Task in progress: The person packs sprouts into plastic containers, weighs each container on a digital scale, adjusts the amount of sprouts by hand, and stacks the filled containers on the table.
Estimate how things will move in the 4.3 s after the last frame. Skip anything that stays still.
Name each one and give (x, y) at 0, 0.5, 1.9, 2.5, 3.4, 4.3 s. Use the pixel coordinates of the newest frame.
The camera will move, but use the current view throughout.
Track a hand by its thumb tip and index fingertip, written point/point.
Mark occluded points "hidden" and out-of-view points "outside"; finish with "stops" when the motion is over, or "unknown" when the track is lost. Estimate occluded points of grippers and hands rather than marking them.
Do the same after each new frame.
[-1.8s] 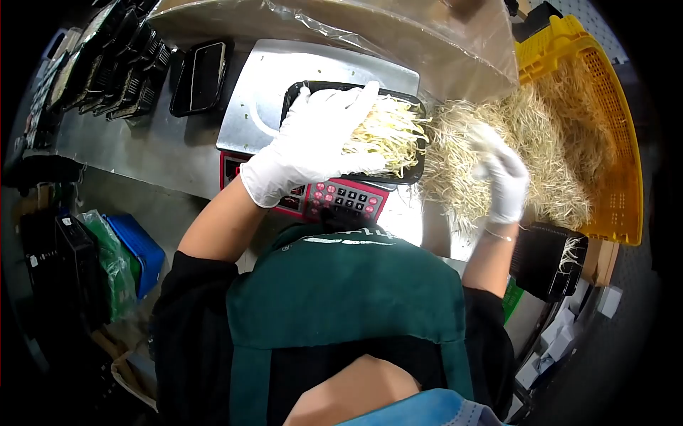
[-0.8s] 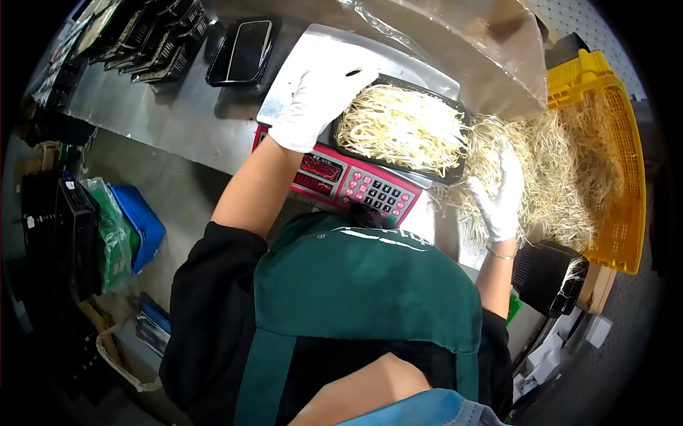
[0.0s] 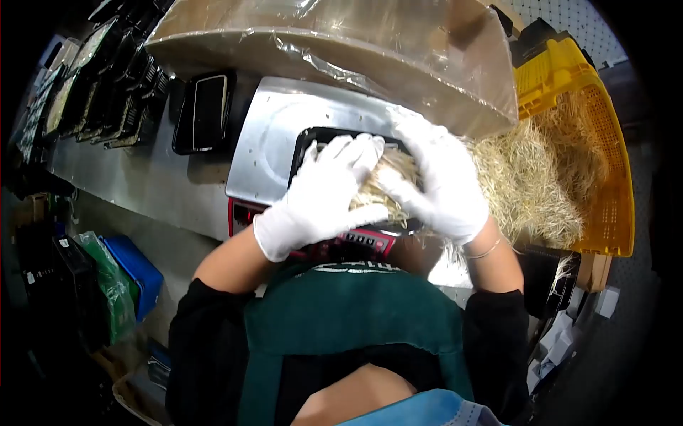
black plastic tray: (361, 181) (361, 178) (367, 209) (359, 175) (339, 190) (119, 174)
clear plastic lid: hidden hidden (392, 215) (359, 170) (339, 188) (118, 173)
left hand: (379, 213)/(376, 147) (377, 208)/(375, 141) (345, 190)/(358, 130) (316, 129)/(317, 110) (224, 126)/(246, 118) (119, 181)/(124, 184)
right hand: (381, 171)/(399, 110) (415, 52)/(413, 48) (488, 192)/(494, 161) (413, 145)/(413, 143) (391, 213)/(408, 162) (414, 168)/(407, 139)

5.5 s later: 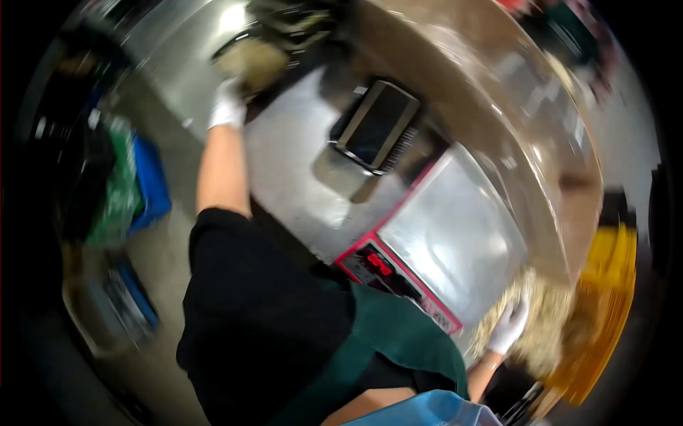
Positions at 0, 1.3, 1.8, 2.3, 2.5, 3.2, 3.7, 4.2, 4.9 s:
black plastic tray: (252, 62) (286, 87) stops
black plastic tray: hidden (531, 386) (541, 374) (534, 375) (528, 378) (532, 372) (542, 373) (544, 375) (521, 367)
clear plastic lid: (252, 60) (282, 79) stops
left hand: (239, 70)/(243, 73) (523, 355)/(524, 327) (504, 331)/(505, 321) (503, 332)/(504, 308) (503, 336)/(507, 315) (510, 336)/(513, 322) (503, 327)/(504, 307) (503, 328)/(505, 311) (508, 341)/(512, 323)
right hand: (512, 307)/(525, 293) (492, 378)/(515, 364) (533, 330)/(534, 355) (496, 349)/(522, 339) (511, 343)/(527, 333) (501, 362)/(519, 363) (529, 325)/(527, 329) (504, 349)/(519, 338) (528, 366)/(544, 352)

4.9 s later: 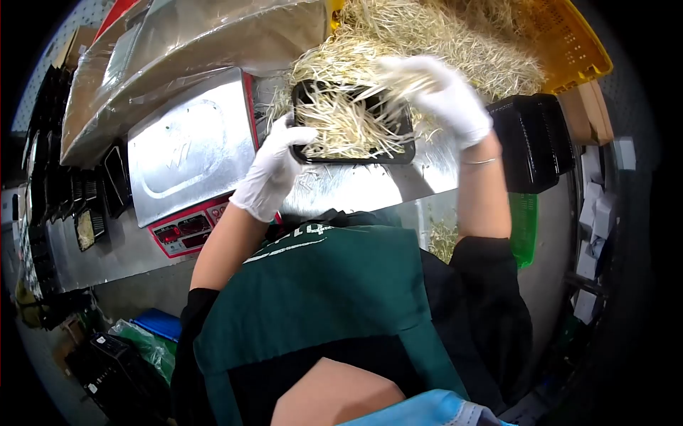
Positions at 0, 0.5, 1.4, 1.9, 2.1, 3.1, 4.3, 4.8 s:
black plastic tray: (352, 122) (324, 119) (333, 109) (272, 126) (221, 135) (202, 163) (192, 159) (202, 159)
stack of black plastic trays: (531, 143) (531, 143) (531, 143) (519, 141) (509, 141) (494, 129) (466, 121) (466, 121)
left hand: (306, 131)/(310, 110) (277, 142)/(279, 118) (276, 132)/(286, 114) (202, 150)/(212, 133) (166, 174)/(181, 151) (155, 187)/(157, 174) (147, 184)/(123, 160) (167, 201)/(157, 174)
right hand: (404, 102)/(393, 63) (431, 105)/(455, 98) (430, 122)/(437, 116) (510, 161)/(534, 152) (504, 161)/(515, 159) (534, 150)/(551, 154) (291, 119)/(295, 50) (284, 148)/(269, 130)

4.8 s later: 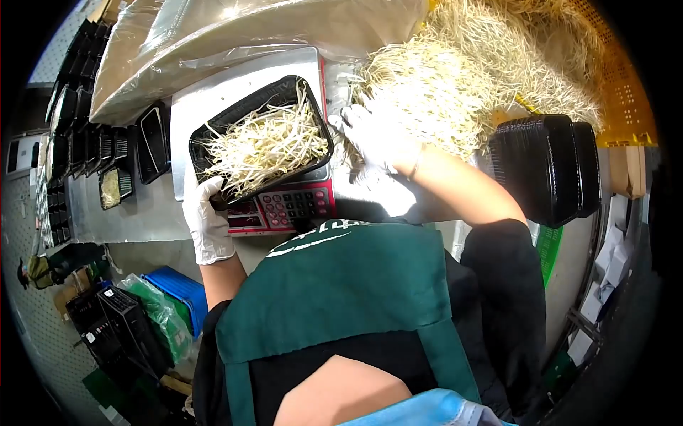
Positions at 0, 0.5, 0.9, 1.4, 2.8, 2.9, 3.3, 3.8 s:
black plastic tray: (261, 142) (241, 143) (298, 143) (258, 153) (279, 145) (275, 145) (274, 146) (269, 140)
left hand: (217, 183)/(206, 149) (198, 185)/(187, 142) (248, 159)/(253, 132) (287, 156)/(288, 120) (280, 157)/(286, 112) (279, 166)/(283, 118) (228, 170)/(195, 142) (221, 177)/(206, 141)
right hand: (350, 143)/(336, 121) (366, 122)/(360, 116) (302, 119)/(281, 73) (299, 167)/(284, 122) (423, 133)/(439, 99) (394, 114)/(404, 52) (392, 106)/(376, 47) (405, 108)/(393, 57)

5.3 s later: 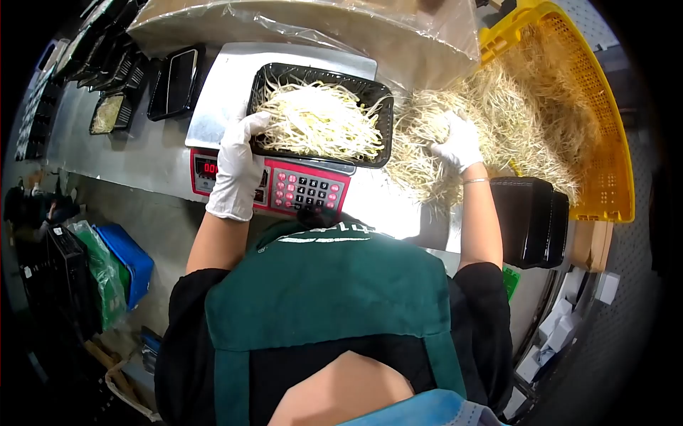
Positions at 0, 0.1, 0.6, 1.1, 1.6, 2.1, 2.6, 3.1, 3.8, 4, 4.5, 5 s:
black plastic tray: (320, 115) (325, 115) (326, 115) (343, 115) (341, 119) (338, 123) (338, 123) (310, 117) (317, 111) (315, 115) (315, 115) (324, 124)
clear plastic lid: hidden hidden hidden hidden hidden hidden hidden hidden hidden (428, 5) (298, 197) (311, 119)
left hand: (263, 119)/(266, 95) (267, 118)/(273, 99) (269, 99)/(273, 78) (361, 132)/(357, 69) (352, 133)/(353, 82) (329, 145)/(345, 81) (327, 126)/(309, 68) (330, 141)/(325, 81) (339, 137)/(323, 56) (283, 123)/(248, 35) (255, 170)/(266, 149) (279, 83)/(275, 70)
right hand: (431, 142)/(440, 110) (441, 139)/(448, 102) (319, 124)/(314, 92) (395, 127)/(382, 80) (411, 105)/(399, 74) (543, 215)/(556, 191) (398, 122)/(407, 82) (329, 89)/(339, 66) (397, 12)/(410, 14) outside (377, 171)/(384, 150) (374, 87)/(369, 86)

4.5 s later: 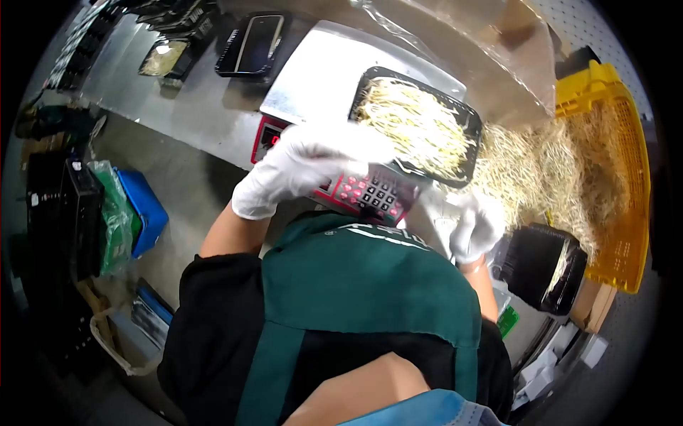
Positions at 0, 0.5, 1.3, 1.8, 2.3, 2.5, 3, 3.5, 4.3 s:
black plastic tray: (415, 126) (409, 133) (411, 123) (393, 117) (156, 52) (151, 47) (173, 38) stops
black plastic tray: (565, 274) (565, 274) (565, 274) (565, 274) (566, 268) (566, 270) (556, 203) (398, 143) (377, 113)
clear plastic lid: (411, 208) (413, 129) (412, 117) (383, 113) (153, 50) (149, 46) (171, 36) stops
left hand: (359, 164)/(374, 146) (383, 81)/(380, 66) (401, 86)/(419, 47) (378, 155)/(382, 174) (151, 58)/(156, 55) (147, 55)/(151, 60) (336, 60)/(313, 20) (357, 94)/(358, 71) (327, 109)/(327, 70)
right hand: (467, 199)/(474, 181) (469, 116)/(462, 111) (420, 110)/(439, 70) (527, 209)/(530, 196) (551, 274)/(564, 276) (543, 282)/(551, 286) (523, 244)/(532, 234) (492, 260)/(505, 240) (431, 145)/(451, 105)

